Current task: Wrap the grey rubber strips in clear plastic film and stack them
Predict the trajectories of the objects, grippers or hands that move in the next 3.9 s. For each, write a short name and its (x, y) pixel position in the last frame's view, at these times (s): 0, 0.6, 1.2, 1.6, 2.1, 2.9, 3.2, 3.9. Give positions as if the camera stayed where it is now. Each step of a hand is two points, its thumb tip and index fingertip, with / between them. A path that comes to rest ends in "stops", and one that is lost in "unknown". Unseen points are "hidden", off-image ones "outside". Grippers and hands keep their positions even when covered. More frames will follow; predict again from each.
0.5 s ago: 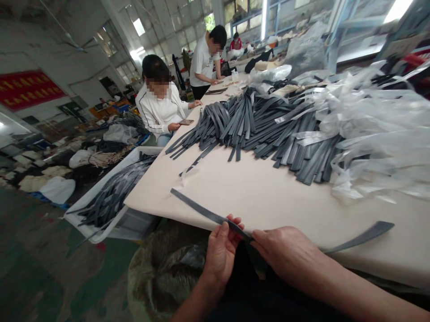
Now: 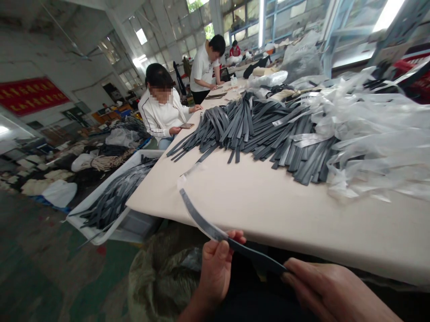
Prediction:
grey rubber strip: (265, 262) (257, 266) (212, 220) (242, 239) (237, 243) (238, 239) (234, 242) (260, 305)
clear plastic film sleeve: (183, 188) (186, 203) (101, 143) (187, 191) (189, 198) (200, 197) (210, 211) (243, 290)
left hand: (225, 242)/(231, 235) (217, 234)/(221, 229) (182, 186)/(184, 184) (207, 208)/(210, 208) (210, 216)/(213, 216) (229, 225)/(232, 224) (219, 219)/(223, 214) (264, 240)/(263, 240)
right hand: (280, 271)/(291, 291) (262, 271)/(266, 289) (238, 244)/(239, 256) (255, 251)/(266, 272) (265, 267)/(271, 285) (268, 267)/(251, 267) (272, 270)/(254, 268) (319, 253)/(296, 253)

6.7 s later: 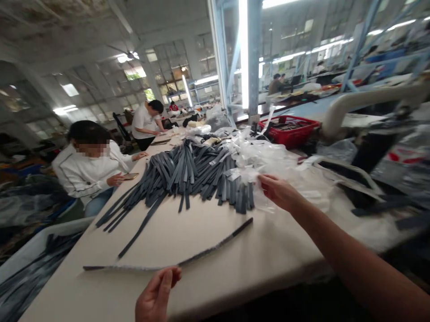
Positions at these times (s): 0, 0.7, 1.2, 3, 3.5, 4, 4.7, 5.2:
grey rubber strip: hidden hidden hidden hidden (239, 205) (242, 194) (243, 264) (242, 265)
clear plastic film sleeve: (263, 192) (253, 195) (232, 203) hidden hidden hidden outside (169, 320)
left hand: (177, 271)/(180, 268) (271, 226)/(273, 227) (237, 250)/(235, 251) unknown
right hand: (256, 178)/(256, 182) (248, 173)/(248, 175) (234, 170)/(234, 167) (250, 204)/(245, 205) (236, 197)/(231, 200) (212, 214)/(206, 212) outside/(167, 305) (185, 314)/(174, 292)

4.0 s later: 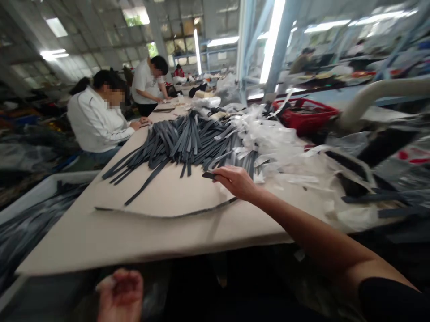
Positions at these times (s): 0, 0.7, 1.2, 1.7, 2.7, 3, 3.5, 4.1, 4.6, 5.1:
grey rubber strip: (247, 165) (231, 223) (230, 223) (234, 221) (240, 304) (205, 289) (203, 290) (193, 277) (192, 273) (169, 272)
clear plastic film sleeve: hidden (158, 253) (169, 249) (164, 260) (124, 288) (116, 289) (115, 289) (158, 271) (169, 262) (170, 264)
right hand: (215, 178)/(209, 177) (182, 251)/(170, 239) (184, 246)/(176, 232) (190, 250)/(175, 240) unknown

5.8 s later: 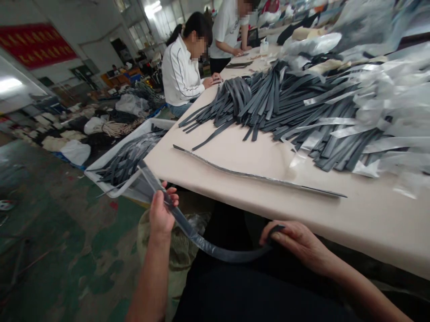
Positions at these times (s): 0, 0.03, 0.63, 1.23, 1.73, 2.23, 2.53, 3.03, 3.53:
grey rubber strip: (210, 249) (208, 247) (262, 255) (264, 232) (274, 162) stops
clear plastic film sleeve: (180, 219) (185, 220) (253, 240) (245, 225) (241, 156) stops
clear plastic film sleeve: hidden hidden (308, 162) (308, 162) (308, 162) (323, 141) (342, 119) (318, 141) (302, 178)
left hand: (158, 191)/(163, 186) (168, 191)/(173, 186) (257, 206)/(259, 204) (206, 184)/(208, 182) (194, 135)/(186, 132) (312, 157)/(308, 158) (318, 131)/(307, 124) (283, 112)/(268, 127) (289, 188)/(273, 182)
right hand: (270, 232)/(263, 242) (267, 227)/(259, 236) (268, 186)/(249, 185) (401, 192)/(381, 189) (370, 181)/(356, 177) (377, 184)/(361, 182) (347, 178)/(345, 166) (280, 155)/(274, 162) (283, 153)/(278, 159)

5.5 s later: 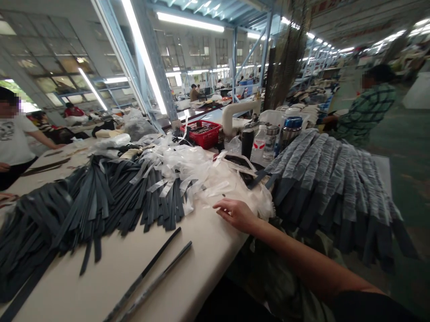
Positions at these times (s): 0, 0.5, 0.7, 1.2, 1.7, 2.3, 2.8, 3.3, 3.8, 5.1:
grey rubber strip: hidden hidden hidden (168, 209) (159, 253) (155, 254) (157, 254) (159, 251) (157, 254) outside
right hand: (219, 211)/(213, 211) (203, 209)/(198, 210) (184, 207)/(180, 210) (166, 198)/(166, 200) outside outside outside outside outside outside

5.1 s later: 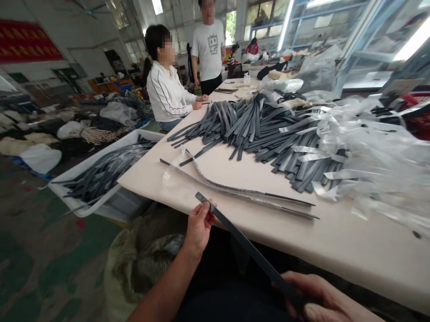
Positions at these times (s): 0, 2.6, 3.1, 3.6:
grey rubber strip: (269, 270) hidden hidden (190, 254)
clear plastic film sleeve: (173, 179) hidden hidden (184, 227)

